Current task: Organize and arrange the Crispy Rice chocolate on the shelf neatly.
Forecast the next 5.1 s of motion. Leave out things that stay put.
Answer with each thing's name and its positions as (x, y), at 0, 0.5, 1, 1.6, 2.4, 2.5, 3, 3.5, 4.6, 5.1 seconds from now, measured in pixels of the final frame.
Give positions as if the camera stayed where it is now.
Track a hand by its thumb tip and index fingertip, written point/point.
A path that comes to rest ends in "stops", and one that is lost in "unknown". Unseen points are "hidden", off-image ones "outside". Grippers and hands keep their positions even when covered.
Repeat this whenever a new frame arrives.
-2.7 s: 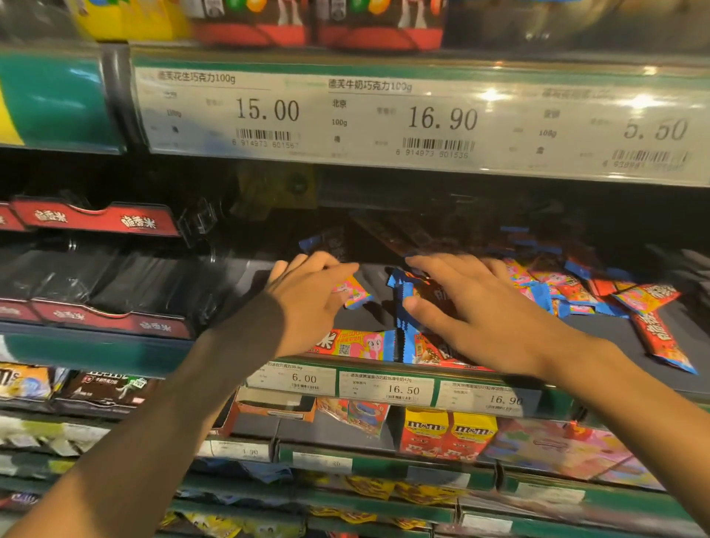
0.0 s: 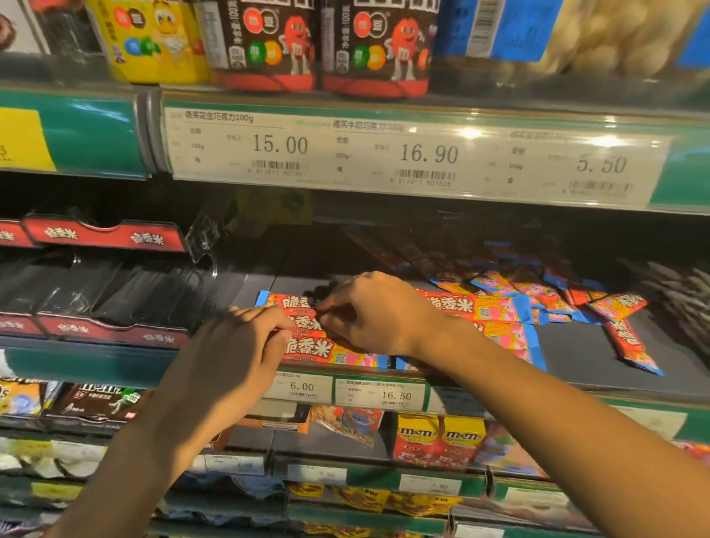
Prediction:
red and blue Crispy Rice bar: (302, 303) (282, 302) (282, 302) (282, 302) (282, 302) (282, 302) (282, 302) hidden hidden hidden
red and blue Crispy Rice bar: (630, 344) (630, 344) hidden hidden (652, 322) (663, 317) (546, 319) (317, 316) (333, 320) (343, 303)
red and blue Crispy Rice bar: (617, 305) (617, 305) (627, 310) (626, 310) (675, 307) (693, 304) (616, 297) (414, 272) (358, 260) (357, 254)
right hand: (320, 316)/(314, 309) (396, 301)/(390, 293) (613, 332)/(648, 324) (610, 331)/(631, 326) (647, 332)/(647, 333) (662, 329)/(653, 338) (610, 315)/(588, 333) (417, 268)/(434, 292) (353, 266)/(359, 286) (335, 292)/(361, 293)

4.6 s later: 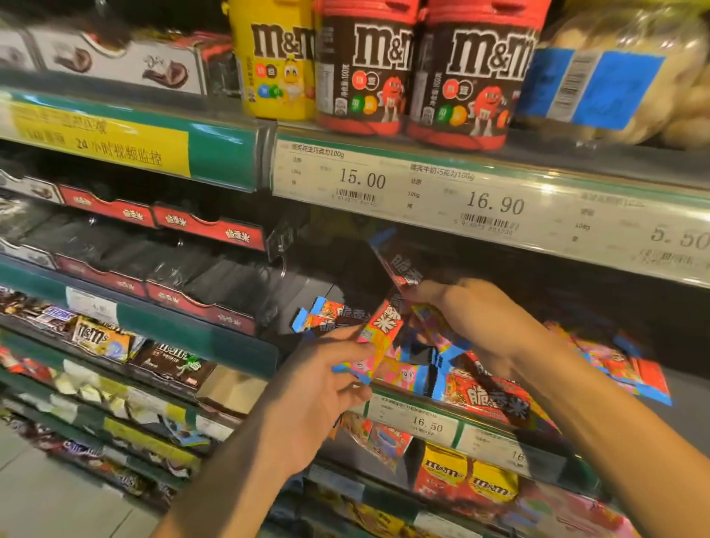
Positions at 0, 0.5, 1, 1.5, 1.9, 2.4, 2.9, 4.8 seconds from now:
red and blue Crispy Rice bar: (377, 336) (393, 328) (359, 326) (363, 324) (363, 327) (357, 327) stops
red and blue Crispy Rice bar: (410, 285) (418, 286) (348, 289) (366, 298) (353, 303) (357, 309) stops
left hand: (376, 355)/(388, 339) (372, 348)/(360, 332) (342, 352)/(338, 329) (355, 346)/(358, 315) (352, 348)/(354, 320) (390, 327)/(390, 300) (415, 293)/(416, 283) (348, 253)/(347, 244)
right hand: (404, 290)/(407, 309) (384, 310)/(408, 316) (359, 298)/(371, 291) (374, 294)/(367, 291) (361, 302)/(361, 299) (457, 293)/(459, 282) (460, 299)/(454, 294) (429, 270)/(440, 270)

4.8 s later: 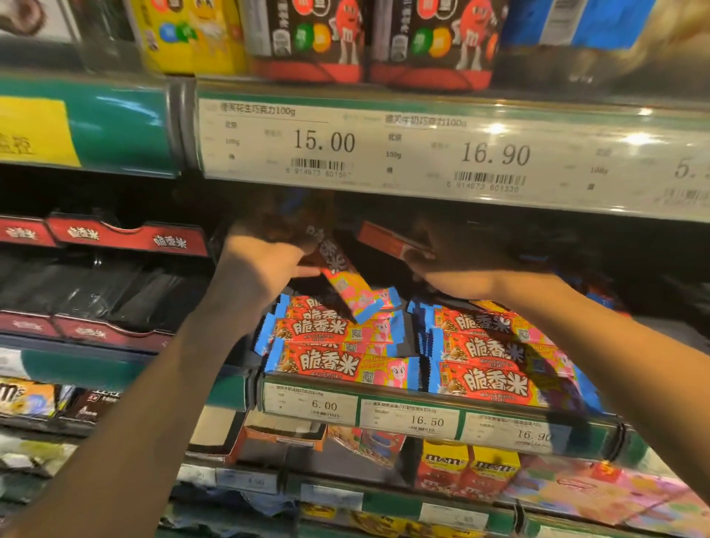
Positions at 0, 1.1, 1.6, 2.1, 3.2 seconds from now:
red and blue Crispy Rice bar: (336, 264) (339, 300) (340, 303) (341, 306) hidden
red and blue Crispy Rice bar: (397, 244) (396, 278) (373, 298) (365, 287) (333, 303)
left hand: (310, 246)/(308, 235) (309, 284)/(313, 264) (363, 297)/(369, 292) (340, 339)/(338, 310) (335, 343)/(329, 315)
right hand: (401, 252)/(412, 251) (416, 271)/(410, 266) (376, 252)/(379, 243) (319, 268)/(315, 262) (346, 297)/(332, 285)

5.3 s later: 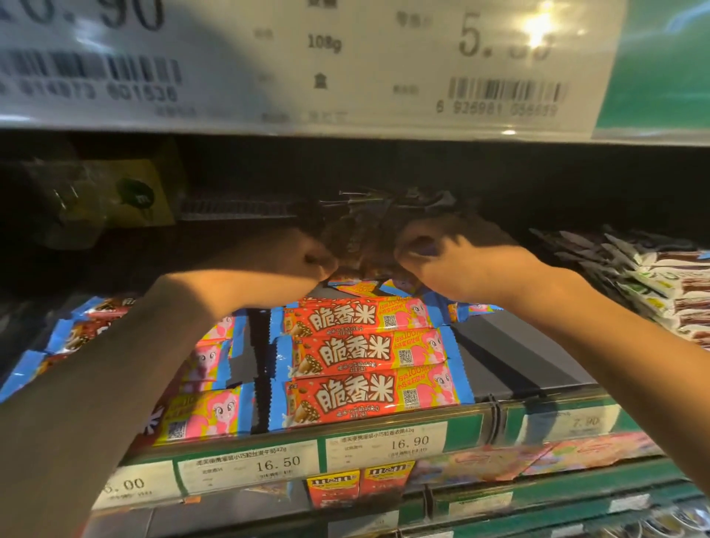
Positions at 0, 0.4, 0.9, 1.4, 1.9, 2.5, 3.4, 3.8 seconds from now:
red and blue Crispy Rice bar: hidden hidden (279, 244) (165, 259) (98, 323) (61, 347) (59, 370) (59, 370)
red and blue Crispy Rice bar: hidden hidden (410, 237) (315, 241) (271, 255) (239, 287) (198, 288) (179, 306)
left hand: (338, 258)/(337, 268) (333, 249)/(320, 241) (247, 255)/(254, 261) (118, 270)/(118, 279) (33, 287)/(39, 307) (94, 298)/(104, 309) (101, 368)/(84, 313) (70, 409)/(88, 364)
right hand: (393, 251)/(395, 253) (397, 249)/(413, 244) (434, 250)/(443, 264) (333, 264)/(332, 273) (267, 273)/(250, 279) (188, 290)/(178, 294) (195, 277)/(202, 288) (168, 300)/(184, 299)

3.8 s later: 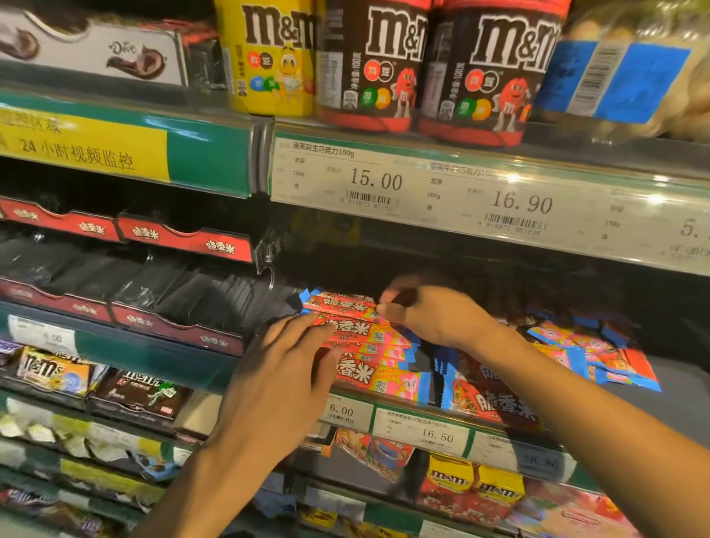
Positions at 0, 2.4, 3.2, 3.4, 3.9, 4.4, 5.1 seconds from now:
red and blue Crispy Rice bar: hidden (431, 299) (346, 325) (350, 334) (357, 309) (363, 335) (363, 335)
red and blue Crispy Rice bar: hidden hidden (453, 303) (429, 296) (385, 293) (354, 301) (349, 307)
left hand: (337, 352)/(333, 329) (417, 293)/(410, 299) (321, 311)/(326, 303) (324, 319)/(329, 312) (322, 338)/(329, 322) (353, 354)/(344, 318) (359, 345)/(351, 311)

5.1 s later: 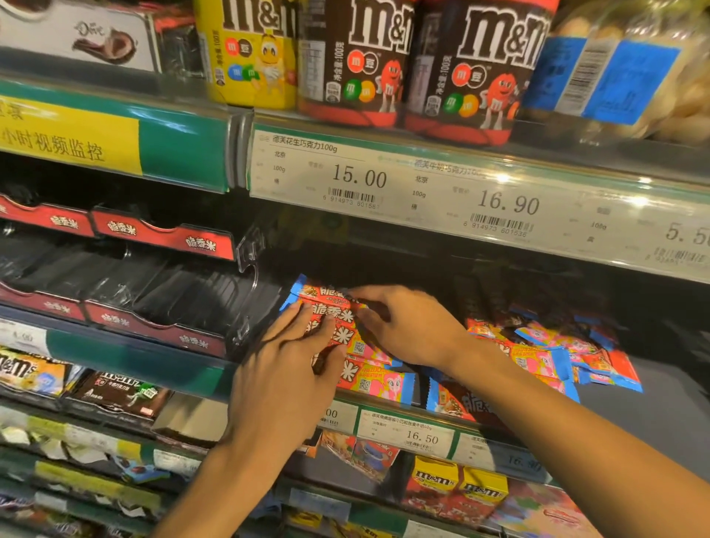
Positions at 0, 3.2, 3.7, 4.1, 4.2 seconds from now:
red and blue Crispy Rice bar: (336, 306) (352, 309) (352, 309) hidden hidden

